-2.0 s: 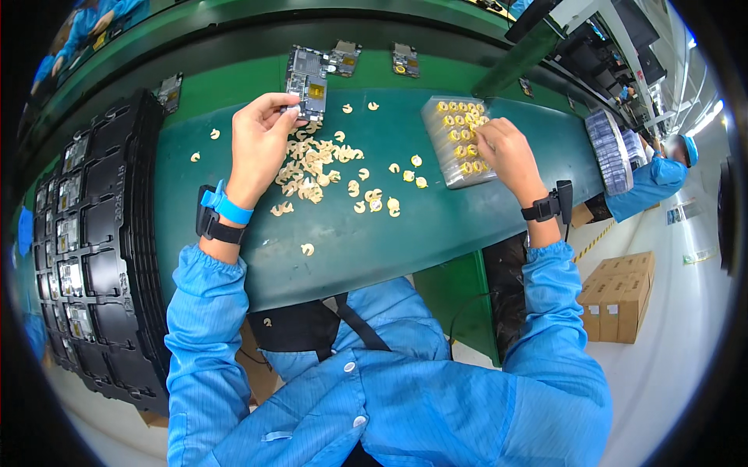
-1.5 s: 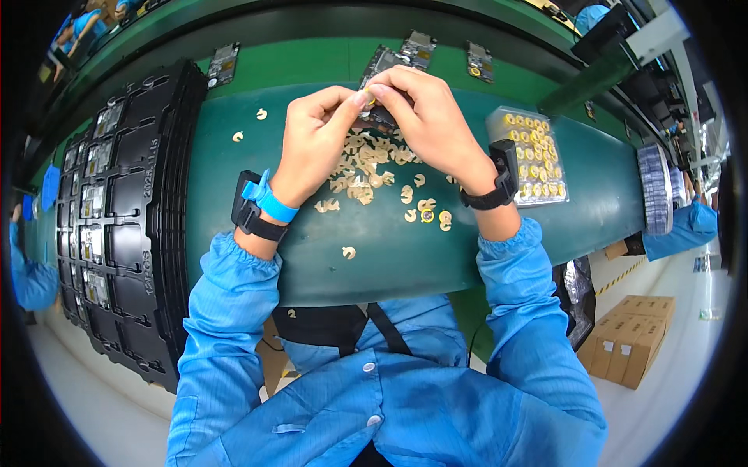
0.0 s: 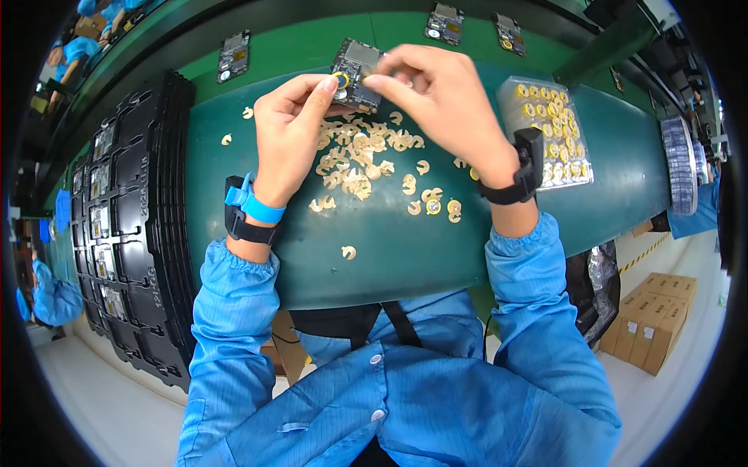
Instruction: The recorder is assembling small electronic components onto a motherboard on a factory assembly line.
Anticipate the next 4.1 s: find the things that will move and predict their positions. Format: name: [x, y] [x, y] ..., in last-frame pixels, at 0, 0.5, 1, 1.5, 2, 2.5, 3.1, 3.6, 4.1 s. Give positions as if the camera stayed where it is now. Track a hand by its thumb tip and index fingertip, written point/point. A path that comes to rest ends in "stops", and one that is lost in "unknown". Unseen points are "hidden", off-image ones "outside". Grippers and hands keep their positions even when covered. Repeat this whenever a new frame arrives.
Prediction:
dark circuit board with metal shield: [358, 76] [360, 83] [368, 77] [362, 77] [356, 69] [368, 57] [374, 64] [382, 68] [380, 68]
small yellow-rimmed round component: [340, 81] [350, 77] [347, 86] [337, 79] [341, 78] [348, 79] [355, 88] [348, 96] [347, 96]
left hand: [333, 81]/[346, 81] [336, 83]/[356, 85] [328, 80]/[351, 89] [323, 78]/[344, 79] [333, 79]/[347, 76] [345, 86]/[358, 80] [332, 82]/[339, 58] [337, 81]/[351, 65] unknown
right hand: [375, 88]/[393, 86] [365, 89]/[370, 82] [368, 95]/[369, 90] [388, 75]/[403, 74] [383, 75]/[385, 64] [363, 86]/[369, 79] [370, 84]/[375, 85] [360, 92]/[367, 89] [363, 92]/[368, 89]

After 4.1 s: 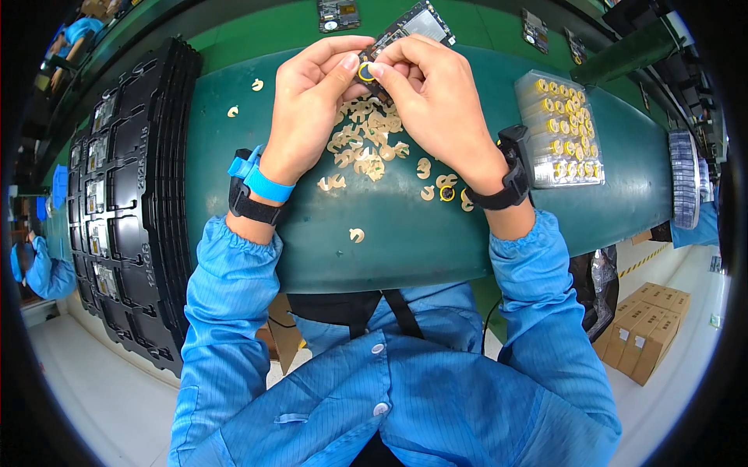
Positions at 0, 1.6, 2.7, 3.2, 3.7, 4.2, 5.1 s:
dark circuit board with metal shield: [404, 44] [439, 2] [584, 40] stops
dark circuit board with metal shield: [534, 30] [534, 30] outside [394, 29] [384, 30] [390, 36] [404, 47]
small yellow-rimmed round component: [367, 71] [393, 42] hidden [576, 47] stops
right hand: [383, 68]/[388, 67] [454, 32]/[457, 47] [518, 7]/outside [513, 99]/[514, 85] [550, 136]/[551, 125] [573, 115]/[570, 101] [573, 89]/[567, 86]

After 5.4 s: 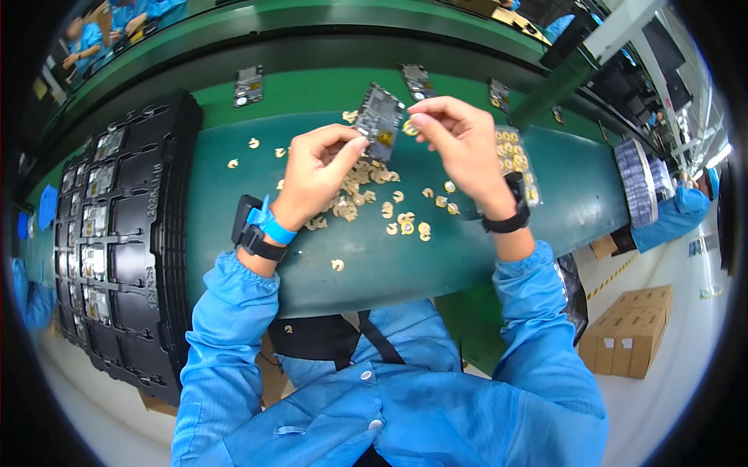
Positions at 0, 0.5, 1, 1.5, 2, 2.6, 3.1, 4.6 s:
dark circuit board with metal shield: [378, 121] [357, 124] [349, 111] [349, 106] [348, 108] [352, 109] [352, 124] [368, 103]
small yellow-rimmed round component: [410, 127] [344, 127] [341, 121] [344, 121] [347, 125] [336, 117] [347, 119] [343, 133]
left hand: [361, 144]/[365, 144] [337, 123]/[352, 129] [331, 115]/[349, 123] [339, 122]/[344, 122] [343, 126]/[345, 123] [329, 115]/[341, 118] [339, 123]/[348, 126] [336, 122]/[346, 107]
right hand: [417, 118]/[412, 114] [358, 116]/[355, 109] [351, 129]/[351, 117] [357, 123]/[353, 116] [357, 131]/[359, 127] [362, 124]/[364, 120] [355, 129]/[356, 121] [353, 131]/[355, 131]

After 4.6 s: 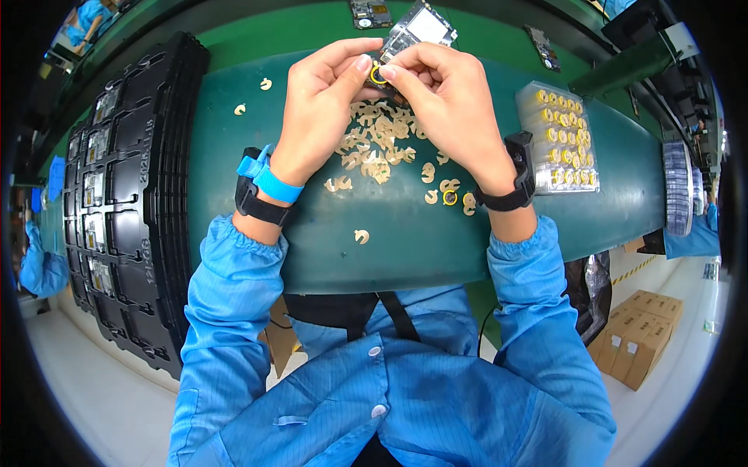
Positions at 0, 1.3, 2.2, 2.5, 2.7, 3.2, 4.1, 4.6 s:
dark circuit board with metal shield: [411, 40] [414, 36] [404, 37] [405, 27] [397, 32] [372, 21] stops
dark circuit board with metal shield: [370, 12] hidden hidden hidden hidden [434, 11] [350, 17] [332, 24]
small yellow-rimmed round component: [379, 74] [378, 73] [375, 65] [375, 65] [366, 65] [363, 35] stops
left hand: [370, 59]/[383, 42] [371, 62]/[382, 41] [370, 65]/[373, 30] [371, 63]/[372, 29] [359, 57]/[359, 34] [331, 62]/[316, 41] [363, 59]/[367, 54] [347, 65]/[347, 56]
right hand: [392, 72]/[394, 73] [389, 74]/[397, 74] [396, 72]/[390, 63] [395, 73]/[391, 63] [400, 62]/[405, 41] [378, 16]/[400, 8] [598, 140]/[597, 147] [590, 84]/[602, 78]

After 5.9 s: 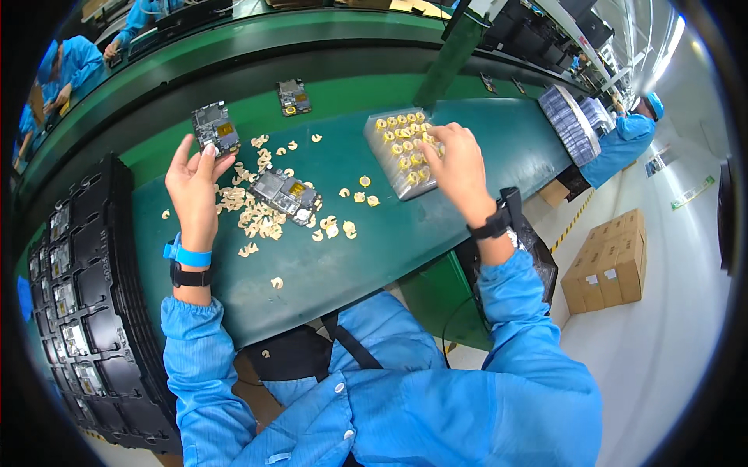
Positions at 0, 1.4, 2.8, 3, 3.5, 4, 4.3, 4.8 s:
dark circuit board with metal shield: [216, 128] [248, 121] [225, 121] [222, 123] [247, 135] [240, 128] [242, 123] [247, 125]
small yellow-rimmed round component: hidden [255, 150] [222, 141] [221, 137] [242, 139] [237, 143] [240, 148] [237, 154]
left hand: [210, 146]/[203, 133] [254, 157]/[263, 161] [228, 149]/[238, 145] [226, 145]/[238, 141] [240, 149]/[254, 153] [243, 152]/[255, 154] [235, 147]/[239, 128] [235, 148]/[244, 131]
right hand: [427, 145]/[434, 136] [278, 149]/[259, 136] [260, 147]/[258, 141] [312, 146]/[322, 145] [261, 148]/[262, 142] [260, 152]/[260, 147] stops

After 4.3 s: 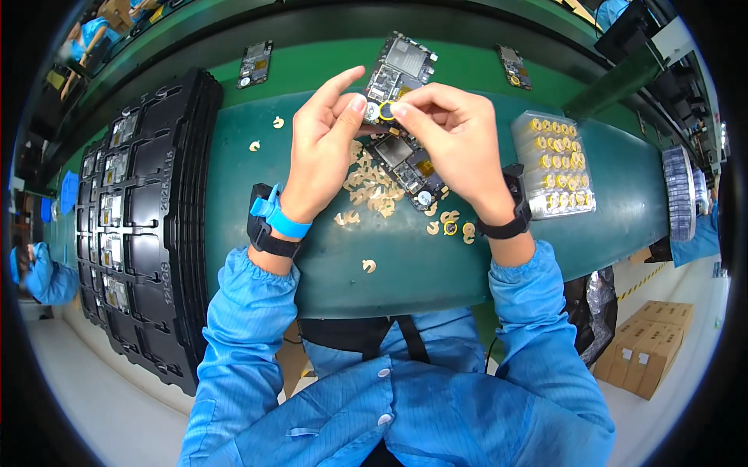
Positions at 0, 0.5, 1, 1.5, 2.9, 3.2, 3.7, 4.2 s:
dark circuit board with metal shield: [399, 77] [394, 108] [395, 115] [386, 130] [340, 150] [328, 140] [410, 37] [451, 48]
small yellow-rimmed round component: [387, 111] [377, 128] [380, 130] [375, 136] [344, 146] [325, 147] [390, 61] [441, 59]
left hand: [365, 97]/[372, 74] [364, 97]/[378, 78] [373, 106]/[381, 76] [375, 107]/[377, 71] [360, 100]/[362, 68] [358, 95]/[359, 66] [357, 103]/[344, 78] [361, 104]/[367, 91]
right hand: [399, 109]/[397, 110] [394, 113]/[399, 112] [394, 112]/[401, 112] [391, 112]/[396, 108] [392, 126]/[381, 104] [391, 121]/[380, 98] [417, 51]/[425, 61] [556, 131]/[559, 126]

